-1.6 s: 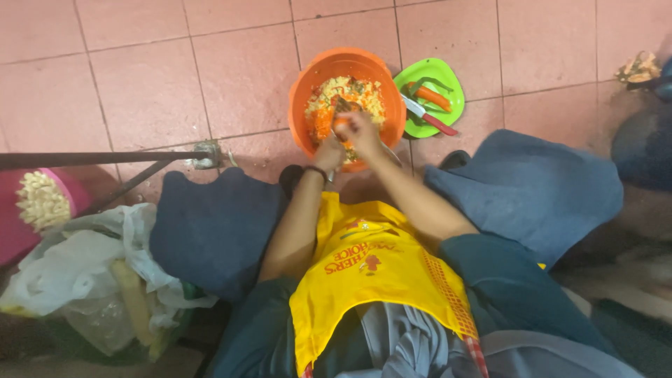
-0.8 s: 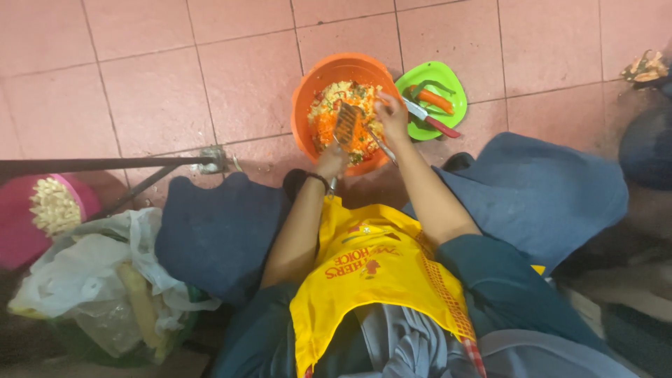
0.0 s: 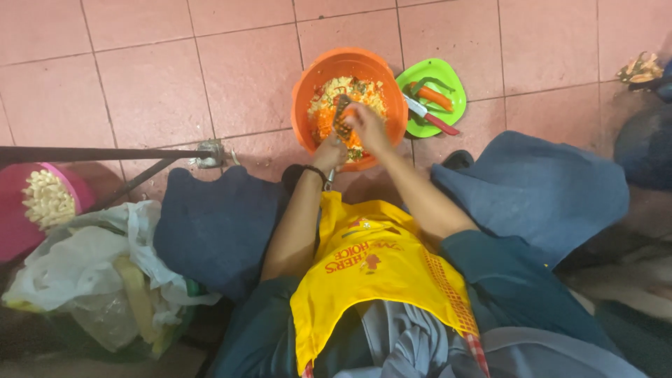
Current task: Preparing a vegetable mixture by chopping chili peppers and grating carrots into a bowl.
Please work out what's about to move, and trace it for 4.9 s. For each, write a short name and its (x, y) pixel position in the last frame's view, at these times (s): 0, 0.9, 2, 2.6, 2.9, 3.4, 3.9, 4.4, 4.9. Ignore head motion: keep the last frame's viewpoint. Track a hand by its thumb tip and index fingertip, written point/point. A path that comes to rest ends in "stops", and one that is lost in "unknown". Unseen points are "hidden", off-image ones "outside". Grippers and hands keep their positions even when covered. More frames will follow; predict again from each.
short carrot piece: (348, 114) (340, 127) (347, 120) (354, 114) (352, 115) (371, 108) (351, 112) (343, 127) (356, 117)
right hand: (344, 121)/(346, 111) (344, 124)/(344, 116) (342, 122)/(341, 119) (345, 120)/(346, 115) (347, 118)/(347, 115) (357, 108)/(359, 104) (355, 112)/(349, 101) (346, 128)/(346, 123) (353, 121)/(352, 116)

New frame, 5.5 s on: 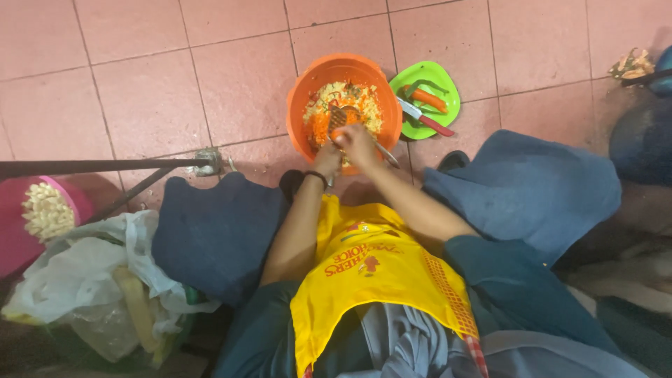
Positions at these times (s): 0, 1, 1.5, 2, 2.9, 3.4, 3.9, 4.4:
metal hand grater: (336, 124) (342, 127) (347, 127) (351, 131) (335, 122) (339, 118) (338, 116) (322, 112)
short carrot piece: (337, 134) (349, 118) (357, 116) hidden hidden hidden hidden hidden
left hand: (346, 155)/(348, 138) (348, 151)/(349, 143) (349, 151)/(345, 137) (350, 149)/(353, 134) (343, 152)/(348, 136) (349, 149)/(350, 137) (348, 147)/(350, 132) (335, 137)/(330, 132)
right hand: (342, 130)/(344, 124) (343, 120)/(345, 118) (347, 121)/(350, 120) (347, 121)/(350, 121) (341, 126)/(344, 123) (342, 124)/(344, 122) (342, 124)/(345, 121) (358, 118)/(362, 107)

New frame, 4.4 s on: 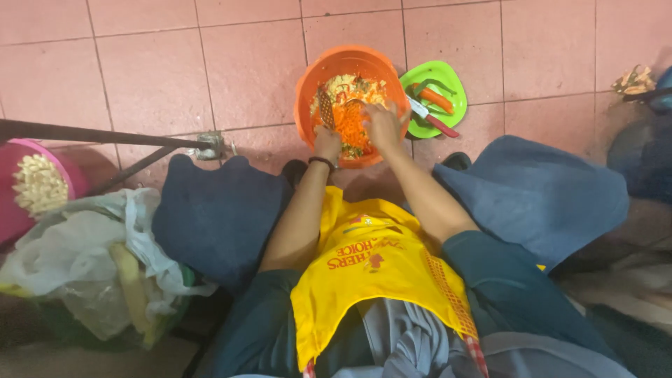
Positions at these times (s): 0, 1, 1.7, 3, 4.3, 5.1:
orange plastic bowl: (352, 106) (352, 106) (357, 115) (349, 117) (341, 120) (341, 120)
metal hand grater: (326, 111) (331, 100) (406, 121) (419, 113) stops
metal spoon: (384, 142) (384, 142) (384, 142) (353, 140) (340, 129) (335, 110)
left hand: (338, 137)/(333, 132) (338, 112)/(341, 117) (303, 138)/(299, 131) (305, 126)/(302, 127) (295, 123)/(295, 127) (294, 122)/(293, 126)
right hand: (363, 118)/(368, 107) (337, 126)/(353, 110) (421, 152)/(427, 145) (377, 147)/(372, 140) (363, 158)/(356, 140) (365, 136)/(349, 117)

